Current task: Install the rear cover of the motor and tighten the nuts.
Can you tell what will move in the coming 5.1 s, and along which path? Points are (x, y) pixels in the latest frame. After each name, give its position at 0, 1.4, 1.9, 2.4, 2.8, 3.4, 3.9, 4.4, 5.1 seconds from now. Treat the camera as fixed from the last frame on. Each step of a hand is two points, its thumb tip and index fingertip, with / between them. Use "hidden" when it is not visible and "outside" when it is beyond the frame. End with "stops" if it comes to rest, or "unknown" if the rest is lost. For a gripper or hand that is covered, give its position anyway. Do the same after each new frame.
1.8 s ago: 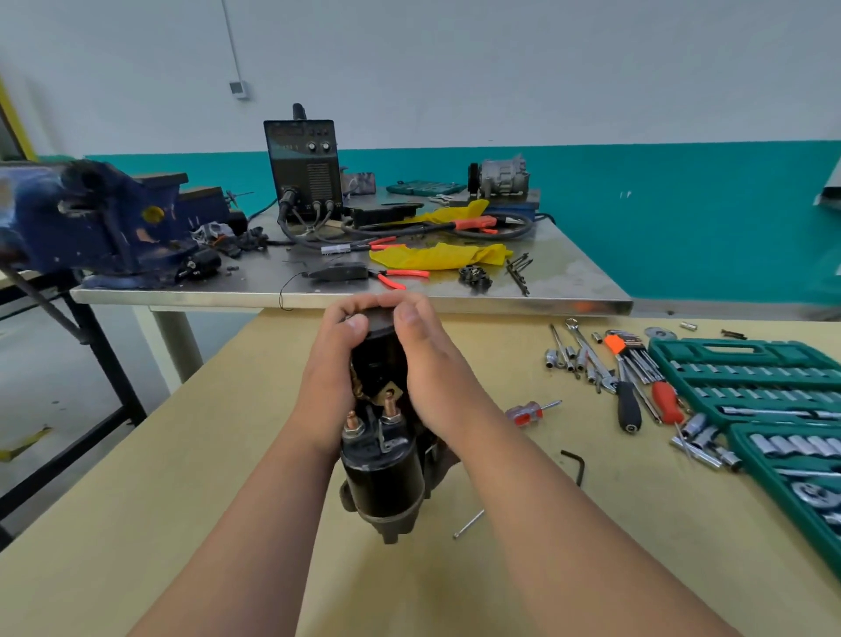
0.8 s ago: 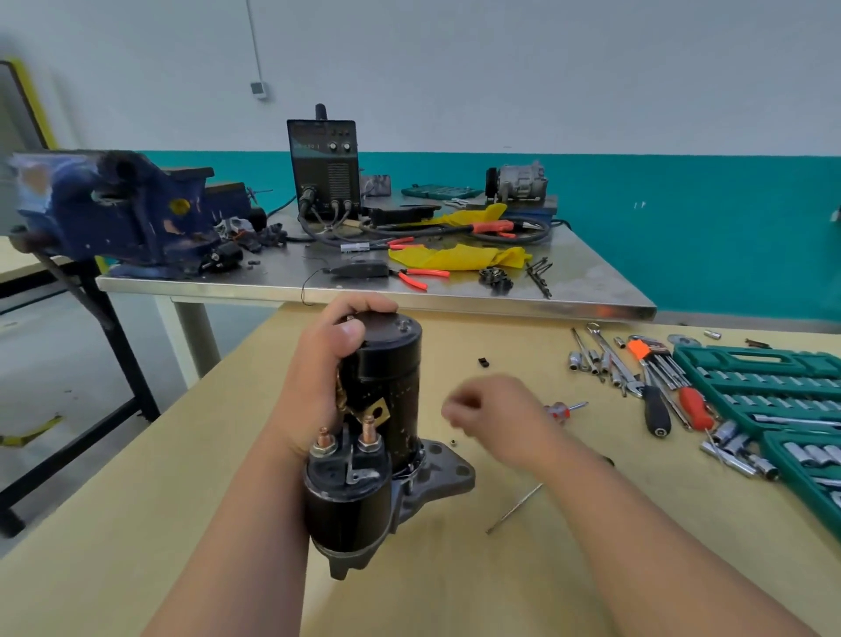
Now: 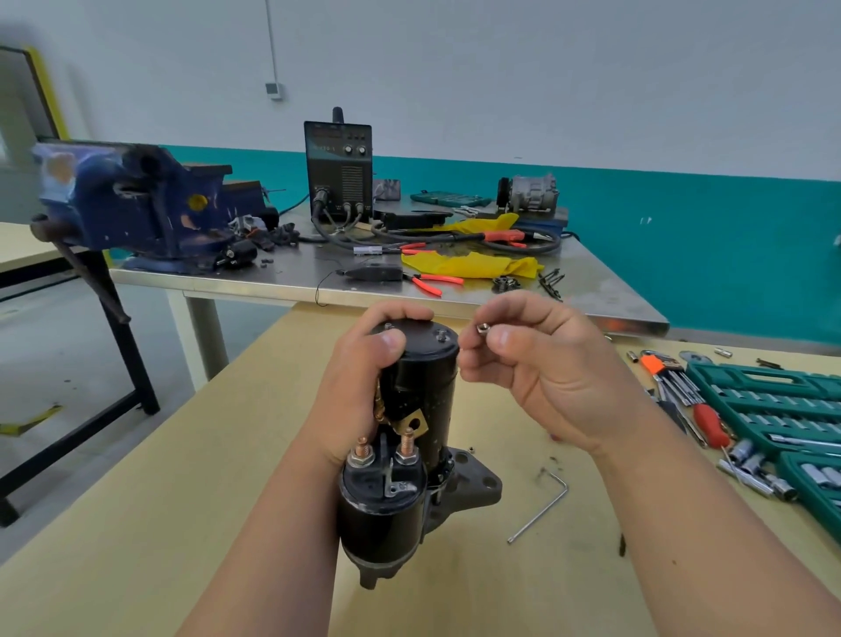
black starter motor: (405, 447) (408, 454) (409, 456) (411, 457) (414, 459) (416, 455) (427, 458) stops
small metal nut: (482, 328) (441, 336) hidden hidden hidden hidden hidden hidden hidden
left hand: (409, 346)/(440, 323) (412, 344)/(444, 325) (415, 345)/(448, 325) (420, 349)/(453, 327) (423, 349)/(454, 327) (429, 349)/(462, 325) (441, 350)/(477, 326) (440, 351)/(472, 325) (432, 354)/(465, 326)
right hand: (479, 336)/(472, 322) (436, 323)/(412, 332) (428, 327)/(442, 338) (426, 326)/(471, 344) (415, 319)/(451, 337) (444, 321)/(468, 345) (468, 330)/(476, 344) (453, 316)/(491, 333) (444, 320)/(484, 336)

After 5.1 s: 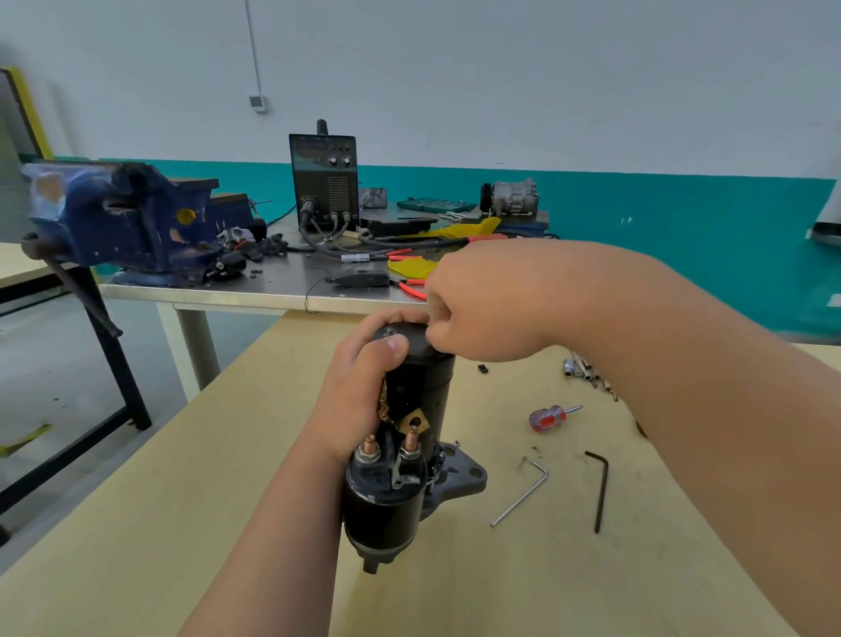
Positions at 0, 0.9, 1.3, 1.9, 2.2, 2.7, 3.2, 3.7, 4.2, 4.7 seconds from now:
black starter motor: (402, 445) (395, 446) (396, 444) (404, 441) (401, 430) (408, 415) (402, 415) (422, 418) (425, 422) (429, 424)
small metal nut: hidden hidden hidden (421, 330) (396, 318) (369, 315) (363, 318) (387, 317) (389, 318) (398, 319)
small metal nut: hidden hidden hidden hidden hidden hidden (523, 337) (404, 329) (409, 333) (414, 337)
left hand: (409, 349)/(439, 323) (401, 348)/(430, 324) (403, 343)/(433, 320) (397, 346)/(412, 317) (387, 349)/(377, 309) (422, 369)/(357, 322) (415, 370)/(348, 323) (446, 379)/(379, 318) (450, 378)/(384, 316) (453, 382)/(389, 318)
right hand: (420, 318)/(456, 332) (409, 309)/(448, 322) (409, 311)/(446, 329) (452, 313)/(473, 338) (455, 434)/(458, 431) (482, 362)/(476, 357) (541, 327)/(499, 321) (396, 308)/(393, 318) (393, 319)/(388, 332) (408, 322)/(399, 334)

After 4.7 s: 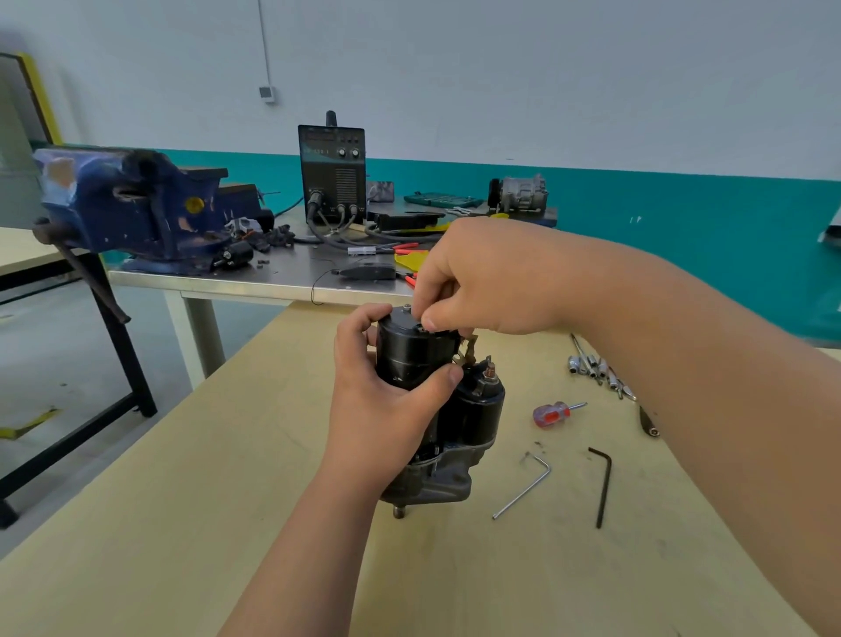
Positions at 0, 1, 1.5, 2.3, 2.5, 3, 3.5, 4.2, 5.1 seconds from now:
black starter motor: (435, 414) (439, 418) (436, 417) (439, 417) (434, 415) (433, 420) (426, 417) (432, 419) (682, 493)
small metal nut: (406, 309) (408, 310) (409, 311) (409, 311) (409, 311) (401, 311) (394, 312) (403, 312) (612, 325)
left hand: (460, 373)/(398, 308) (468, 382)/(409, 310) (460, 379)/(401, 309) (466, 381)/(408, 309) (457, 377)/(401, 308) (460, 383)/(402, 311) (449, 377)/(389, 314) (458, 381)/(397, 314) (690, 447)/(640, 362)
right hand: (416, 311)/(407, 324) (401, 304)/(449, 311) (405, 313)/(442, 325) (399, 304)/(449, 322) (411, 314)/(451, 326) (398, 320)/(405, 335) (392, 314)/(424, 329) (400, 307)/(444, 318) (641, 370)/(702, 399)

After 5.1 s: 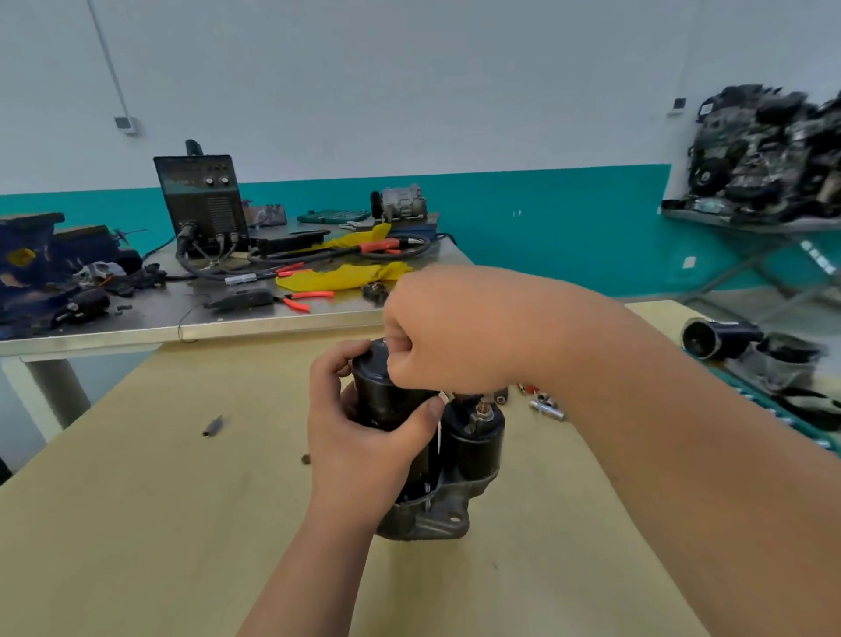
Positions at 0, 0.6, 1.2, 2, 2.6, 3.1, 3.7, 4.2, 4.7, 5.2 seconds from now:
black starter motor: (427, 447) (536, 395) (523, 389) (463, 411) (391, 437) (342, 455) (345, 457) (376, 445) (381, 445) (404, 424)
small metal nut: (384, 318) (498, 306) (492, 305) hidden hidden hidden hidden hidden hidden (361, 331)
small metal nut: hidden (512, 320) (492, 320) (412, 326) hidden hidden hidden hidden hidden (355, 344)
chrome socket: hidden hidden hidden hidden hidden (428, 378) (431, 390) (452, 382) (448, 378) (475, 326)
left hand: (439, 408)/(382, 347) (548, 352)/(493, 304) (522, 356)/(480, 303) (443, 350)/(408, 321) unknown
right hand: (387, 353)/(423, 368) (562, 293)/(555, 311) (673, 382)/(695, 387) (537, 395)/(526, 390) (476, 385)/(466, 383) (420, 393)/(407, 362) (428, 391)/(401, 370) (443, 380)/(411, 361) (451, 375)/(428, 362) (480, 324)/(446, 303)

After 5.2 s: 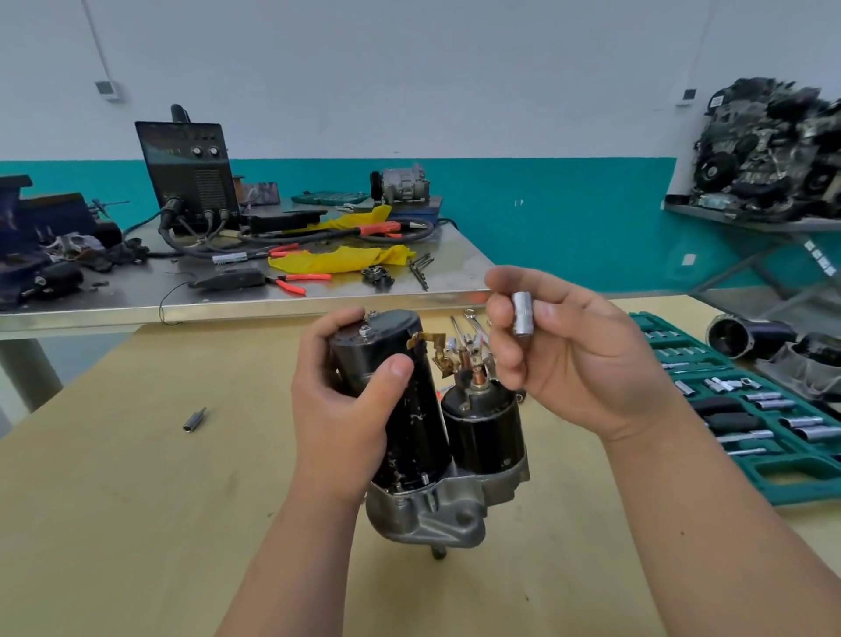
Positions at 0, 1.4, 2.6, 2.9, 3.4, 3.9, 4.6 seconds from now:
black starter motor: (423, 431) (434, 433) (436, 431) (436, 433) (438, 435) (409, 425) (520, 418)
small metal nut: (372, 315) hidden (391, 310) hidden hidden hidden hidden
small metal nut: (364, 331) (394, 332) (398, 327) (400, 329) (363, 331) (330, 332) (466, 320)
chrome socket: (522, 313) (388, 307) (402, 281) (402, 306) (404, 318) hidden hidden
left hand: (399, 359)/(366, 311) (432, 358)/(393, 304) (438, 363)/(394, 304) (441, 360)/(398, 300) (443, 364)/(405, 306) (361, 355)/(349, 316) (491, 351)/(460, 308)
right hand: (529, 310)/(483, 282) (375, 291)/(362, 282) (400, 291)/(377, 266) (400, 302)/(355, 305) (378, 306)/(384, 303) (698, 363)/(697, 363) (700, 375)/(700, 386)

